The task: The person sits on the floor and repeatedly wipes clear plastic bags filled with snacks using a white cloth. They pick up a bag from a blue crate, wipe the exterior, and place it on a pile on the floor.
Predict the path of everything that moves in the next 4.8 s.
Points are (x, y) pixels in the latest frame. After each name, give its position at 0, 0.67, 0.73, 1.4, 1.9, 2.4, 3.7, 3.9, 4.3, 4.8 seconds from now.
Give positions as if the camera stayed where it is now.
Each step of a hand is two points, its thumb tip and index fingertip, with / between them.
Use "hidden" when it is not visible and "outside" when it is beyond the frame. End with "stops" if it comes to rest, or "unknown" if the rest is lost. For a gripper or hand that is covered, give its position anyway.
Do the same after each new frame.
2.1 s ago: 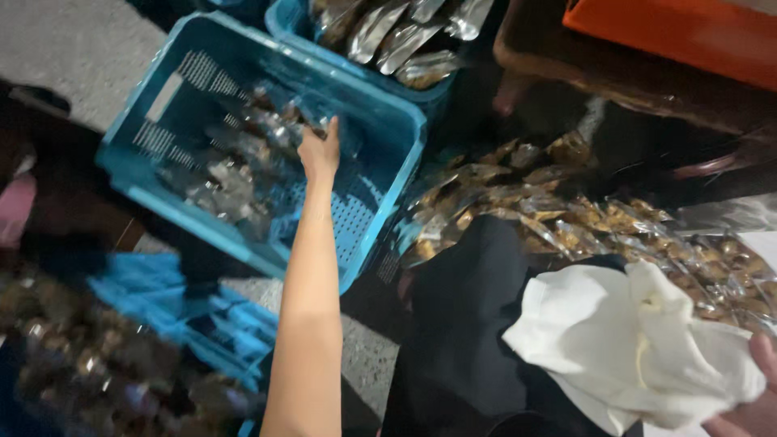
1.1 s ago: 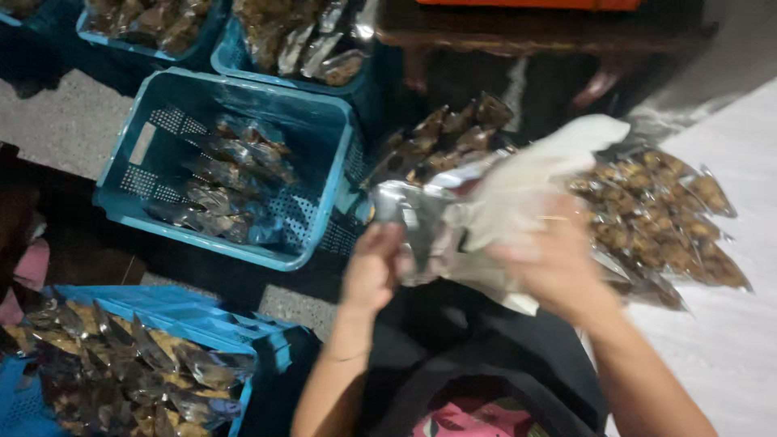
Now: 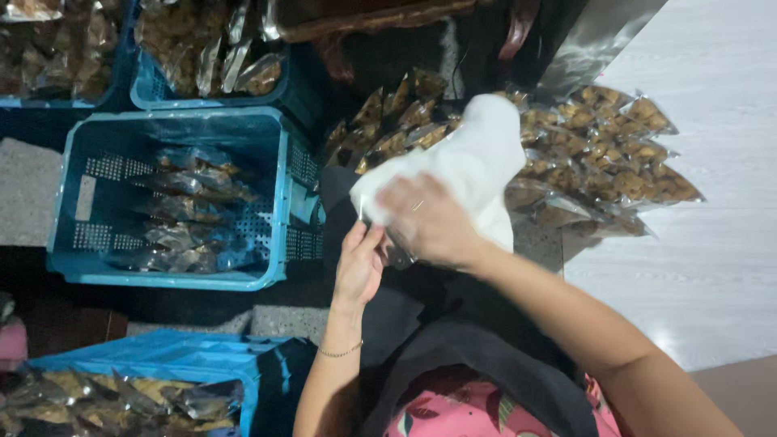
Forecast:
white cloth: (467, 170) (483, 181) (466, 169) (552, 163) (456, 186) (473, 161) (480, 220) (479, 226) (477, 222) (523, 205)
clear snack bag with silver back: (395, 243) (403, 213) (389, 228) (440, 168) (396, 227) (395, 233) (414, 222) (412, 219) (418, 220) (433, 205)
left hand: (379, 222)/(383, 217) (372, 219)/(382, 216) (373, 221)/(382, 216) (384, 240)/(391, 234) (376, 277)/(389, 253) (376, 265)/(388, 247) (439, 154)/(445, 144) (421, 155)/(425, 147) (424, 155)/(430, 146) (451, 147)/(439, 140)
right hand: (396, 230)/(376, 199) (461, 235)/(454, 152) (414, 224)/(404, 180) (645, 119)/(602, 96) (414, 194)/(404, 177) (422, 241)/(408, 197) (477, 181)/(475, 177) (476, 188)/(472, 182) (443, 160)/(445, 157) (578, 160)/(563, 171)

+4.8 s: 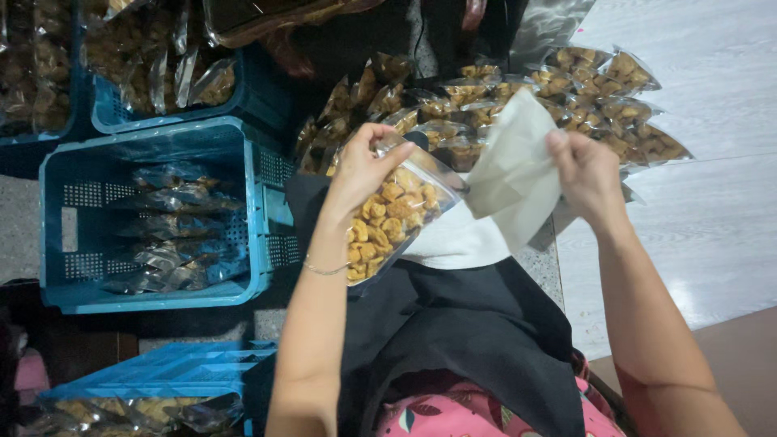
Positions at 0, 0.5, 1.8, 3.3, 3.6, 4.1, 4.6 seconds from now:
white cloth: (498, 194) (461, 223) (460, 232) (413, 226) stops
clear snack bag with silver back: (391, 212) (388, 220) (384, 223) (432, 160) (434, 163) hidden hidden
clear snack bag with silver back: (177, 177) (177, 177) (177, 177) (177, 177) (177, 177) (177, 177) (156, 195)
left hand: (407, 148)/(396, 140) (409, 162)/(406, 154) (385, 151)/(383, 155) (431, 169)/(435, 161) (425, 154)/(429, 143) (92, 198)/(122, 200) (169, 196)/(161, 211)
right hand: (542, 145)/(530, 157) (441, 167)/(441, 161) (431, 198)/(429, 187) (462, 175)/(454, 157) (455, 175)/(453, 160) (469, 216)/(485, 221) (495, 188)/(498, 183)

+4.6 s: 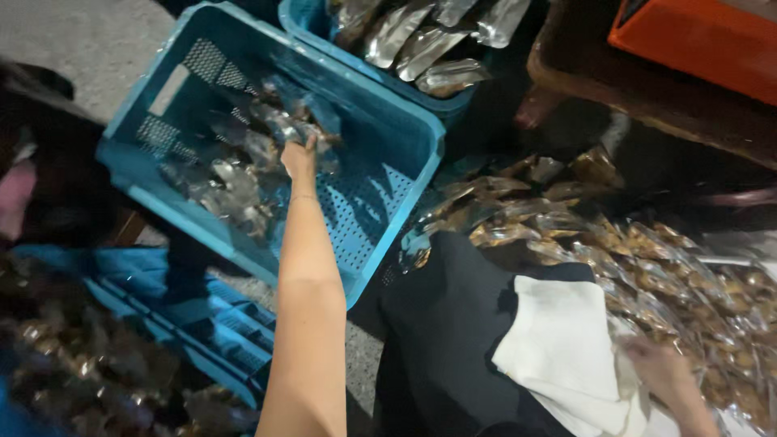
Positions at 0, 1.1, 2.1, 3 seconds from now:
white cloth: (565, 352) (568, 324) (626, 372) (606, 335)
clear snack bag with silver back: (301, 119) (475, 371) (525, 339) (560, 307)
left hand: (314, 130)/(296, 136) (491, 360)/(505, 341) (504, 343)/(510, 338) (512, 361)/(513, 357)
right hand: (631, 349)/(630, 342) (515, 379)/(519, 331) outside/(732, 434) outside/(758, 357)

